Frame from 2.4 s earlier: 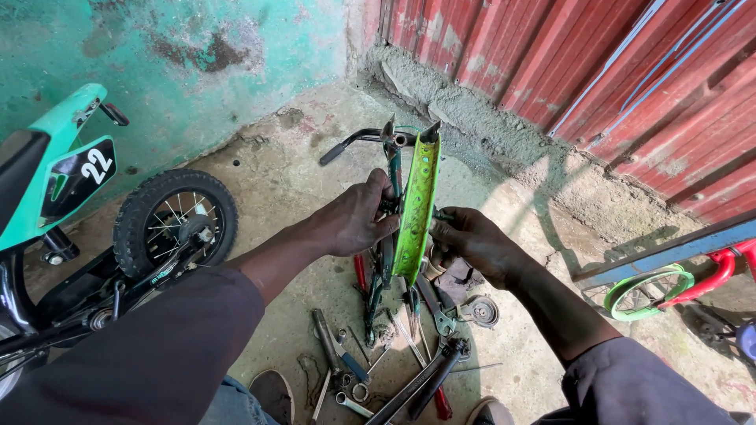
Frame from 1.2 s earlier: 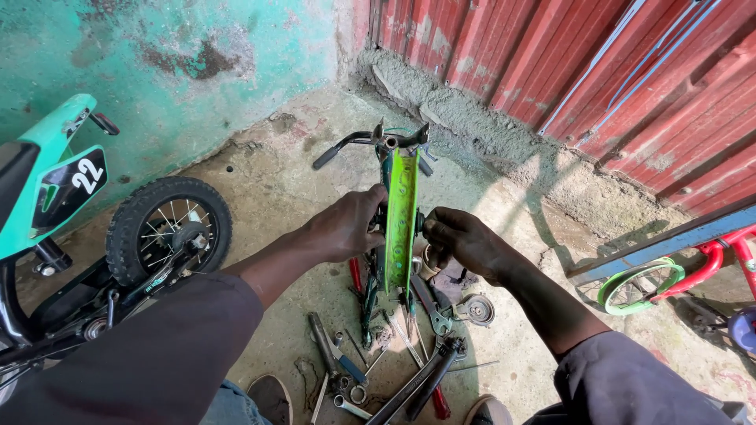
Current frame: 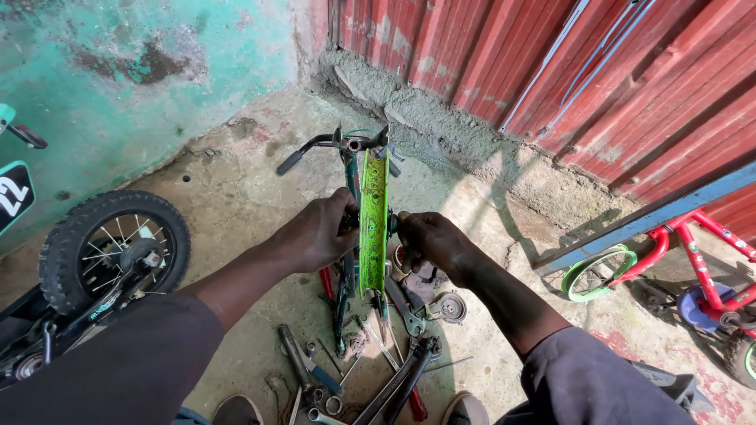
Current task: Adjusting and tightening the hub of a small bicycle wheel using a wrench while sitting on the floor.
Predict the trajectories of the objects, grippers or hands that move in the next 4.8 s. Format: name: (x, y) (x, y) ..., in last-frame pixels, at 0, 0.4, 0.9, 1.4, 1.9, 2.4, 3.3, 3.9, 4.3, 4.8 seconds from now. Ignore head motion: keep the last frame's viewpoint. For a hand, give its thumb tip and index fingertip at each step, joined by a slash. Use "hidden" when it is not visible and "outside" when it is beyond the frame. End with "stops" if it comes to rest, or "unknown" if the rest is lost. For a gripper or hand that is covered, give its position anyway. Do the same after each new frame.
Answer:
small green bicycle wheel: (373, 221) (380, 225) (371, 224) (385, 210) (395, 211) (395, 208) (396, 211) (377, 219) (373, 223) (370, 231)
left hand: (359, 233)/(354, 214) (360, 232)/(354, 219) (351, 237)/(346, 249) (343, 216)/(346, 201) (347, 204)/(355, 221) (347, 204)/(355, 221) (358, 222)/(360, 206) (359, 229)/(357, 213) (354, 229)/(354, 239) (353, 231)/(357, 248)
right hand: (402, 214)/(403, 245) (399, 212)/(406, 249) (401, 205)/(407, 244) (416, 194)/(421, 236) (419, 192)/(426, 235) (416, 189)/(423, 230) (415, 192)/(423, 232) (408, 199)/(416, 243) (406, 208)/(407, 247) (407, 233)/(410, 240)

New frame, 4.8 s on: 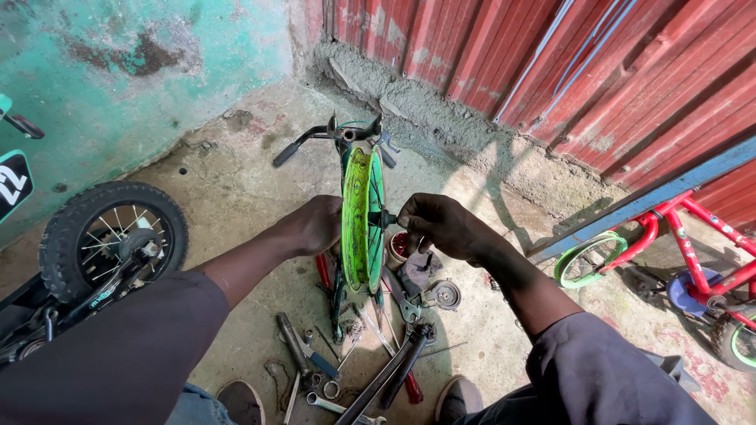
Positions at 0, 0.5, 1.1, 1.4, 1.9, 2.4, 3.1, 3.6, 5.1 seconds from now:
small green bicycle wheel: (365, 218) (381, 215) (385, 213) (382, 207) (379, 197) (377, 198) (376, 200) (378, 193) (386, 188)
left hand: (348, 219)/(352, 236) (350, 191)/(361, 198) (380, 184)/(385, 187) (382, 180)/(389, 179) (344, 152)/(373, 171) (346, 154)/(372, 175) (347, 149)/(362, 181) (371, 154)/(373, 179) (329, 161)/(327, 176)
right hand: (401, 220)/(404, 228) (413, 206)/(416, 214) (417, 213)/(419, 221) (407, 210)/(409, 216) (390, 217)/(410, 211) (396, 207)/(404, 218) (391, 207)/(407, 212) (402, 193)/(403, 228) (438, 187)/(442, 187)

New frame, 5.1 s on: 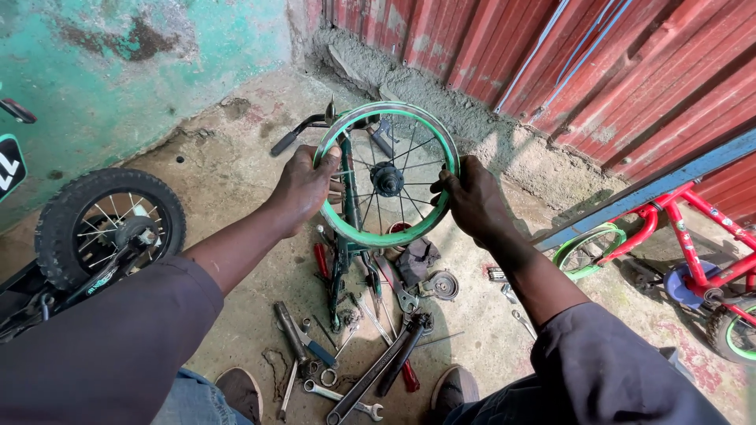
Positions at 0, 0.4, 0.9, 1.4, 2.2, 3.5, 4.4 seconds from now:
small green bicycle wheel: (386, 175) (405, 155) (405, 160) (445, 166) (506, 236) (419, 285) (392, 286)
silver offset ring spanner: (523, 323) (523, 323) (523, 323) (523, 323) (523, 323) hidden (447, 277)
left hand: (330, 147)/(328, 163) (340, 151)/(350, 159) (358, 162)/(349, 146) (395, 170)/(393, 148) (476, 230)/(470, 221) (380, 280)/(377, 261) (320, 263)/(353, 267)
right hand: (438, 173)/(442, 173) (451, 183)/(451, 193) (485, 188)/(489, 179) (504, 194)/(497, 210) (564, 280)/(561, 286) (508, 309)/(515, 315) (435, 272)/(429, 289)

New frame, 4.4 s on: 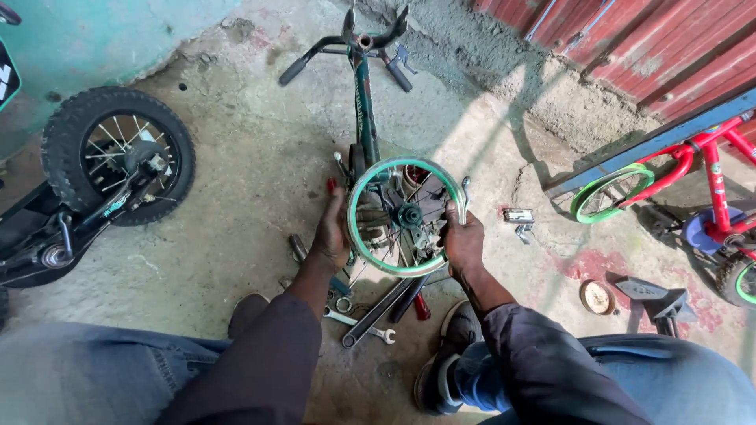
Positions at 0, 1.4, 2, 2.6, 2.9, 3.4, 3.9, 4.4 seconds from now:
small green bicycle wheel: (406, 217) (408, 204) (420, 186) (455, 119) (457, 113) (442, 112) (435, 115) (427, 113)
silver offset ring spanner: (463, 210) (473, 207) (490, 189) (545, 114) (546, 119) (536, 116) (529, 120) (522, 124)
flat cone wrench with blue handle: (337, 284) hidden (304, 225) (401, 140) (396, 153) (397, 151) (394, 150) (392, 146)
left hand: (333, 190)/(366, 196) (332, 255)/(337, 263) (313, 224)/(311, 231) (383, 158)/(383, 155) (389, 165)/(384, 157) (391, 158)/(386, 163) (393, 152)/(384, 156) (400, 142)/(384, 139)
right hand: (451, 205)/(443, 222) (454, 198)/(444, 212) (470, 178)/(466, 193) (513, 106)/(507, 130) (516, 106)/(508, 131) (505, 105)/(496, 131) (496, 109)/(487, 134) (486, 113)/(478, 137)

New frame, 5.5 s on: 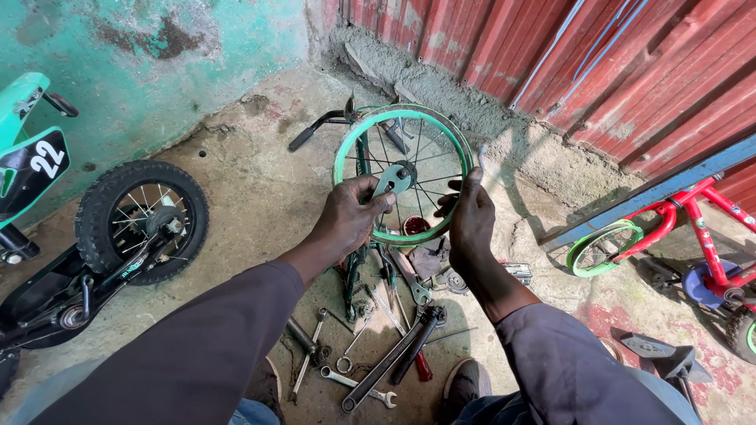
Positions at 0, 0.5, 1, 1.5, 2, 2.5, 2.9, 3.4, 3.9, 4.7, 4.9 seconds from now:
small green bicycle wheel: (403, 174) (388, 156) (394, 159) (378, 160) (379, 158) (377, 151) (383, 148) (375, 154) (380, 154) (389, 157) (396, 161)
silver offset ring spanner: (478, 177) (419, 202) (417, 205) (464, 167) (435, 186) (405, 200) (398, 212) (415, 186) (485, 175) (416, 214) (417, 228)
flat cone wrench with blue handle: (373, 201) (367, 186) (375, 192) (364, 186) (364, 184) (361, 179) (368, 179) (362, 182) (362, 182) (363, 186) (369, 188)
left hand: (389, 191)/(385, 195) (385, 177)/(385, 186) (391, 187)/(388, 191) (377, 177)/(377, 177) (378, 172)/(379, 178) (377, 170)/(375, 175) (386, 175)/(384, 177) (376, 172)/(378, 180) (377, 170)/(378, 184) (376, 170)/(375, 186) (388, 176)/(381, 190)
right hand: (470, 170)/(452, 191) (416, 195)/(403, 222) (415, 195)/(399, 225) (460, 158)/(441, 159) (437, 186)/(445, 170) (411, 209)/(399, 205) (398, 211)/(382, 215) (415, 190)/(400, 194) (452, 176)/(420, 170) (410, 192)/(391, 204) (413, 191)/(393, 204)

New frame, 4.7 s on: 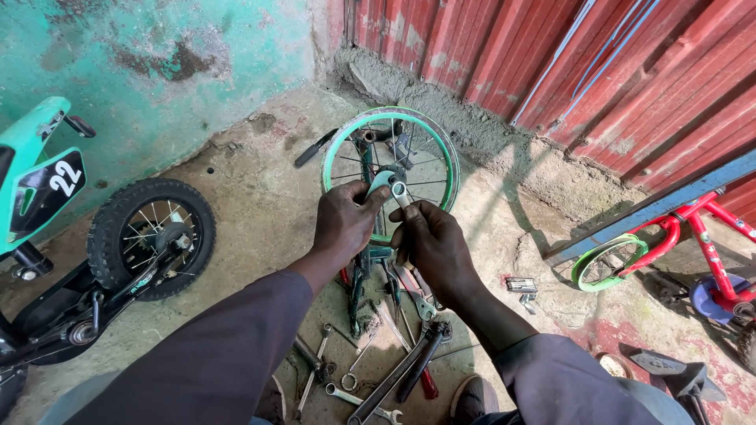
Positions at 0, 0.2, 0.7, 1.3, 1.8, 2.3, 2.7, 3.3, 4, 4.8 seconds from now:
small green bicycle wheel: (390, 174) (397, 177) (400, 174) (398, 173) (395, 173) (394, 175) (394, 175) (396, 185) (385, 191) (384, 206)
silver offset ring spanner: (416, 229) (418, 242) (407, 247) (425, 232) (432, 223) (434, 222) (438, 217) (444, 219) (451, 215) (451, 235)
flat cone wrench with blue handle: (365, 202) (371, 203) (377, 204) (371, 202) (365, 201) (365, 202) (357, 205) (356, 212) (354, 213) (357, 222)
left hand: (378, 187)/(376, 202) (389, 192)/(382, 206) (403, 201)/(399, 210) (389, 190)/(387, 200) (387, 190)/(383, 198) (388, 191)/(384, 198) (385, 193)/(380, 198) (383, 198)/(376, 203) (381, 201)/(371, 209) (377, 210)/(369, 221)
right hand: (410, 208)/(392, 219) (413, 207)/(394, 219) (412, 203)/(395, 216) (414, 201)/(402, 220) (415, 201)/(405, 225) (416, 199)/(406, 225) (415, 201)/(410, 229) (423, 207)/(425, 234) (435, 190)/(432, 211) (442, 210)/(445, 220)

